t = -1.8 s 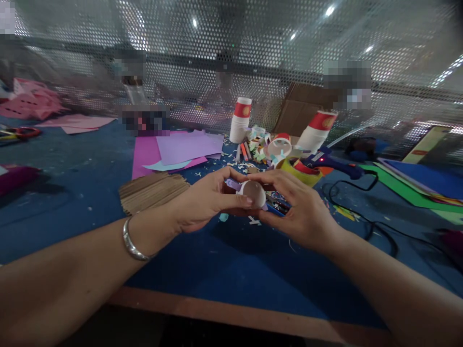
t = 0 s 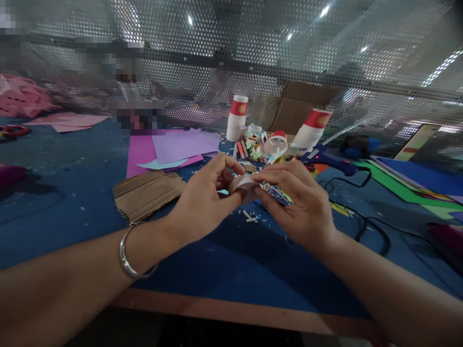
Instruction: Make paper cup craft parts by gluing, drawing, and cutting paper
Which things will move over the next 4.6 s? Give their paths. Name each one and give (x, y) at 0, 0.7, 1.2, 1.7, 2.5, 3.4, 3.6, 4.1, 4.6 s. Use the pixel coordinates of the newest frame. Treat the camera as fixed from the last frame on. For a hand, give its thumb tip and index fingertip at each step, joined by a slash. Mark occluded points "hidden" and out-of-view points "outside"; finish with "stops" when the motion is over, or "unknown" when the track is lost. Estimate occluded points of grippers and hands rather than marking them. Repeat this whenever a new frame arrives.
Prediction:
white paper cup base with purple paper strap: (243, 186) (249, 186) (248, 186) (248, 188) (254, 183) (250, 199) stops
left hand: (255, 192)/(242, 177) (263, 193)/(248, 188) (254, 184)/(245, 186) (256, 189)/(248, 190) (253, 190)/(244, 179) (261, 214)/(245, 197) (259, 211)/(247, 195) (258, 210)/(252, 196) (245, 196)/(255, 197)
right hand: (261, 188)/(252, 183) (266, 187)/(255, 190) (264, 190)/(254, 194) (260, 191)/(253, 192) (260, 185)/(268, 165) (255, 195)/(255, 193) (256, 195)/(254, 192) (258, 196)/(250, 193) (261, 193)/(254, 190)

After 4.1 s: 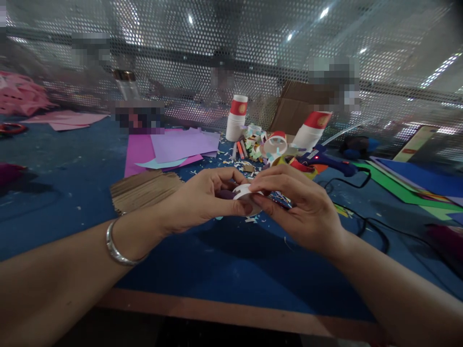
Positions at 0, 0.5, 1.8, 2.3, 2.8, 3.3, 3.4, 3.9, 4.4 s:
white paper cup base with purple paper strap: (247, 198) (249, 199) (249, 207) (248, 204) (246, 205) (246, 207) (246, 209) (248, 204) (243, 196)
left hand: (257, 211)/(251, 196) (244, 197)/(254, 197) (248, 199)/(253, 199) (248, 204)/(254, 199) (246, 203)/(255, 200) (246, 201)/(254, 204) (249, 206)/(253, 204) (254, 209)/(252, 201) (252, 196)/(247, 190)
right hand: (257, 196)/(249, 193) (260, 193)/(253, 191) (257, 200)/(252, 199) (257, 199)/(254, 198) (259, 200)/(251, 200) (257, 201)/(250, 201) (256, 201)/(252, 200) (253, 198)/(256, 190) (255, 180)/(255, 181)

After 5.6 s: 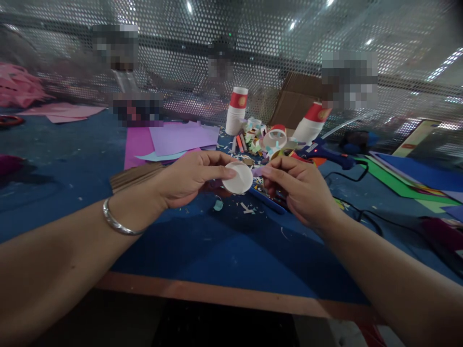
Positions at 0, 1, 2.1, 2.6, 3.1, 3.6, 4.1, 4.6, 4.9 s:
white paper cup base with purple paper strap: (237, 178) (238, 185) (250, 170) (251, 175) (254, 179) (245, 174) (247, 176) (246, 182) (246, 181)
left hand: (240, 174)/(244, 169) (244, 183)/(240, 146) (253, 185)/(248, 170) (253, 185)/(254, 171) (256, 188)/(255, 183) (253, 190)/(237, 187) (251, 194)/(247, 189) (251, 198)/(241, 190) (251, 195)/(241, 188)
right hand: (259, 169)/(264, 177) (239, 188)/(244, 187) (250, 178)/(253, 182) (253, 174)/(252, 181) (255, 173)/(253, 176) (247, 185)/(248, 166) (247, 185)/(250, 170) (247, 184)/(247, 175) (246, 184)/(246, 172)

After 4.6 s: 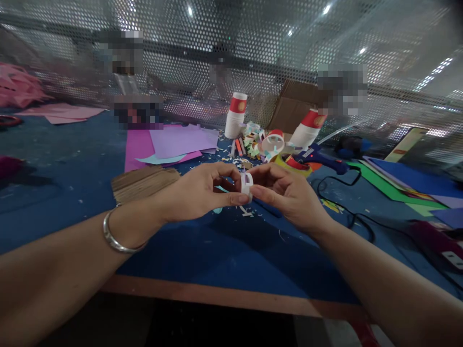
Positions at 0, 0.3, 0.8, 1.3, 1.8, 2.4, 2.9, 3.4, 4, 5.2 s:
white paper cup base with purple paper strap: (247, 186) (246, 185) (248, 187) (243, 177) (245, 179) (244, 186) (241, 163) (241, 166) (236, 167) (231, 168)
left hand: (252, 202)/(241, 194) (251, 199)/(242, 192) (252, 201)/(244, 194) (251, 188)/(240, 183) (252, 184)/(240, 186) (250, 181)/(239, 185) (231, 152)/(242, 158) (240, 162)/(244, 160) (246, 171)/(224, 162) (238, 167)/(223, 163)
right hand: (248, 188)/(248, 179) (247, 188)/(247, 176) (248, 191)/(247, 180) (246, 187)/(250, 181) (247, 189)/(251, 195) (245, 190)/(249, 196) (246, 183)/(248, 196) (244, 189)/(255, 200) (243, 193)/(251, 204) (307, 154)/(307, 155)

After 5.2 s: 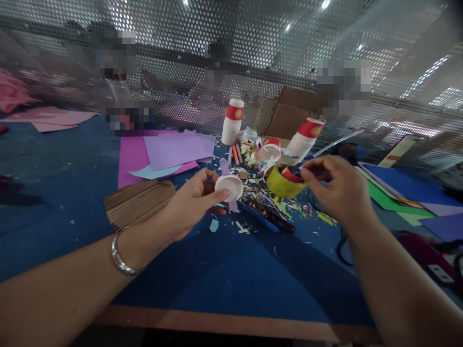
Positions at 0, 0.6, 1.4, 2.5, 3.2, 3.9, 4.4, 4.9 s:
white paper cup base with purple paper strap: (229, 189) (228, 193) (232, 194) (235, 203) stops
blue hot glue gun: (310, 164) (312, 170) (341, 162) (299, 164) (290, 168) stops
left hand: (236, 190)/(220, 183) (231, 197)/(220, 188) (231, 197)/(226, 188) (232, 199)/(232, 193) (232, 201)/(231, 195) (231, 201)/(231, 194) (239, 199)/(234, 192) (239, 199)/(233, 195)
right hand: (304, 172)/(304, 171) (311, 182)/(320, 167) (330, 173)/(342, 163) (302, 182)/(314, 165) (293, 186)/(303, 171) (296, 185)/(304, 173) stops

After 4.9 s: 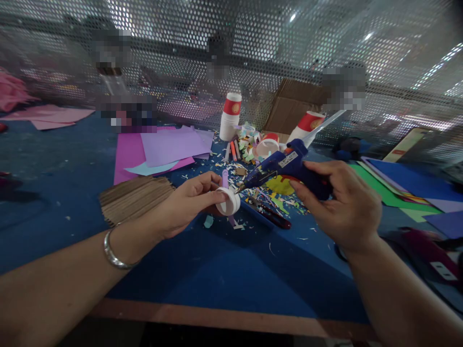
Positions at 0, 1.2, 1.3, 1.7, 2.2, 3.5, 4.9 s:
white paper cup base with purple paper strap: (228, 200) (225, 191) (225, 191) (226, 193) (226, 193) (228, 196) (199, 173)
blue hot glue gun: (289, 164) (294, 160) (295, 160) (293, 161) (294, 160) (296, 157) (318, 167)
left hand: (231, 196)/(225, 191) (220, 196)/(222, 187) (221, 196)/(223, 187) (222, 197)/(225, 187) (222, 195)/(224, 187) (226, 199)/(228, 193) (193, 168)/(197, 167)
right hand: (293, 181)/(300, 169) (292, 181)/(305, 164) (293, 181)/(305, 164) (293, 180)/(305, 166) (296, 178)/(305, 167) (296, 177)/(308, 161) (305, 168)/(311, 159)

